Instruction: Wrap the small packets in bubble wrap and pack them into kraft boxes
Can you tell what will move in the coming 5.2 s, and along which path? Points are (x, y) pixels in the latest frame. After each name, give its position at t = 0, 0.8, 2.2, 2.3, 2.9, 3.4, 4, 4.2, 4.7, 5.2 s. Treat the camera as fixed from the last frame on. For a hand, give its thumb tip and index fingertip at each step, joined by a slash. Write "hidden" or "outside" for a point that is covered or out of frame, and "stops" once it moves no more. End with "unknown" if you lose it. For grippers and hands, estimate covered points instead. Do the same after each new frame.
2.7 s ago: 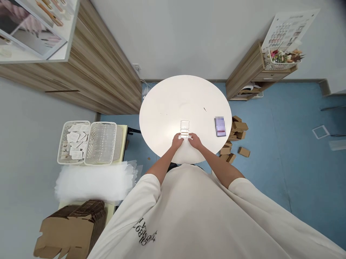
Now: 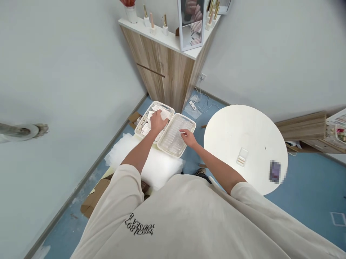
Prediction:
small white printed packet: hidden (234, 147) (242, 160) (242, 160) (242, 160) (242, 156) stops
left hand: (167, 119)/(163, 111) (233, 153)/(235, 142) (241, 159)/(238, 151) (242, 156)/(239, 149) (245, 154)/(243, 148) (243, 158)/(243, 153) (242, 170)/(241, 160) (242, 170)/(241, 160) (236, 169)/(240, 159) (237, 168)/(241, 157)
right hand: (183, 134)/(179, 131) (239, 153)/(240, 149) (251, 163)/(249, 160) (252, 161)/(250, 157) (255, 155)/(252, 153) (253, 160)/(250, 156) (244, 171)/(244, 161) stops

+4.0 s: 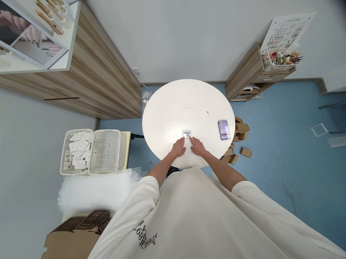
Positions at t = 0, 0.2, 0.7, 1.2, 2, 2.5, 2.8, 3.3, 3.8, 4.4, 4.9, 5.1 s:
bubble wrap sheet: hidden hidden hidden hidden hidden hidden hidden (93, 195) (90, 198) (91, 203) (118, 192) (130, 184)
left hand: (186, 149)/(185, 138) (187, 148)/(186, 138) (184, 150)/(186, 138) (185, 148)/(185, 135) (171, 160)/(167, 149) (145, 182)/(142, 170) (130, 194)/(128, 184) (124, 203)/(123, 194) (124, 204)/(123, 196) (123, 204)/(122, 194) (138, 191)/(138, 181) (148, 182)/(148, 172)
right hand: (192, 147)/(190, 137) (192, 148)/(190, 138) (193, 148)/(190, 138) (192, 147)/(189, 135) (185, 153)/(183, 144) (155, 173)/(154, 163) (141, 186)/(141, 177) (127, 191)/(127, 186) (123, 189)/(125, 184) (127, 189)/(123, 182) (149, 177)/(146, 168) (159, 168)/(157, 160)

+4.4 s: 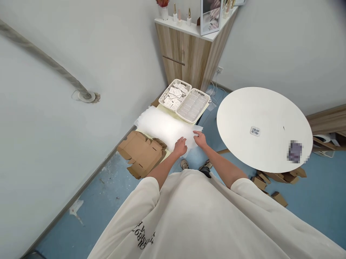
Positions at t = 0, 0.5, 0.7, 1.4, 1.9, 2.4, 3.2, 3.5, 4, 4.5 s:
small clear plastic hinged case: (255, 132) (255, 132) (255, 132) (255, 132) (255, 132) (255, 132) (254, 130) (252, 131) (249, 134) (244, 131)
bubble wrap sheet: (169, 129) (193, 135) (206, 135) (266, 126) (277, 125) (279, 125) (297, 126) (303, 122) (306, 122) (315, 120)
left hand: (185, 146)/(186, 140) (202, 145)/(204, 138) (212, 144)/(213, 137) (247, 141)/(246, 135) (245, 141)/(245, 137) (243, 138)/(244, 134) (253, 132)/(257, 130) (250, 132)/(253, 129) (252, 142)/(254, 135) (244, 135)/(248, 128)
right hand: (196, 137)/(193, 132) (221, 139)/(218, 133) (232, 138)/(230, 132) (270, 140)/(270, 135) (271, 145)/(269, 140) (266, 149)/(262, 142) (269, 150)/(267, 145) (263, 148)/(262, 141) (259, 150)/(259, 142) (258, 151)/(257, 142)

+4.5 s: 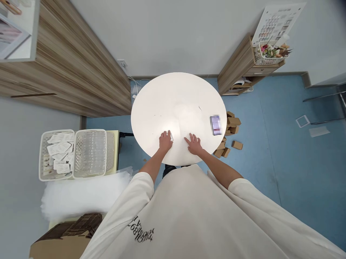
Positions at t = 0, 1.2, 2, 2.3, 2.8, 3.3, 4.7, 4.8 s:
small clear plastic hinged case: (169, 137) (182, 134) (182, 134) (182, 134) (182, 134) (182, 134) (181, 141) (181, 139)
bubble wrap sheet: (182, 132) (182, 132) (182, 132) (181, 134) (181, 133) (182, 130) (179, 126) (179, 126)
left hand: (171, 142)/(170, 132) (187, 138)/(185, 132) (169, 142)/(169, 138) (169, 147)/(176, 143) (169, 141)/(173, 135) (183, 151)/(188, 152) (179, 145)/(180, 140) (179, 142)/(179, 138)
right hand: (189, 148)/(185, 138) (201, 142)/(200, 135) (192, 148)/(189, 145) (191, 146)/(189, 146) (191, 137)/(190, 137) (190, 133)/(190, 134) (186, 143)/(182, 140) (185, 140)/(182, 138)

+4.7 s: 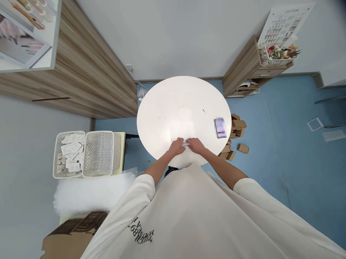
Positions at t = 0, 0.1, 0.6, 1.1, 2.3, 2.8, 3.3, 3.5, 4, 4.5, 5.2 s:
bubble wrap sheet: (183, 129) (182, 129) (180, 126) (180, 129) (180, 135) (179, 133) (178, 131) (172, 131) (161, 138) (163, 138) (167, 128)
left hand: (183, 147)/(184, 142) (183, 144)/(183, 141) (181, 139)/(183, 130) (180, 142)/(182, 133) (180, 142)/(182, 132) (179, 142)/(184, 135) (178, 141)/(182, 132) (178, 141)/(180, 130) (170, 141)/(165, 135) (172, 139)/(169, 138) (179, 138)/(178, 135)
right hand: (189, 145)/(186, 143) (189, 143)/(186, 141) (186, 135)/(185, 130) (186, 143)/(185, 133) (192, 138)/(194, 135) (189, 138)/(193, 136) (188, 139)/(191, 134) (184, 140)/(183, 134) (181, 140)/(180, 133) stops

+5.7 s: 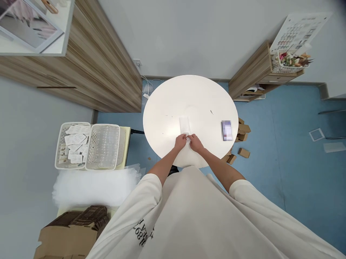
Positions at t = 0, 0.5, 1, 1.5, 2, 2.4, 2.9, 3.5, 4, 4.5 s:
bubble wrap sheet: (185, 128) (184, 129) (185, 136) (184, 133) (184, 133) (184, 133) (163, 131) (159, 129) stops
left hand: (183, 139)/(186, 135) (182, 142)/(188, 135) (185, 148)/(186, 143) (183, 141)/(182, 137) (181, 146)/(182, 136) (180, 147)/(184, 137) (163, 143)/(164, 131) (160, 142)/(162, 131) (161, 149)/(160, 138) (167, 176)/(163, 165)
right hand: (192, 143)/(187, 137) (191, 145)/(187, 137) (189, 148)/(187, 144) (188, 138)/(187, 139) (188, 135)/(189, 132) (188, 139)/(188, 136) (169, 138)/(166, 130) (172, 138)/(171, 132) (175, 145)/(172, 139) (176, 167)/(173, 161)

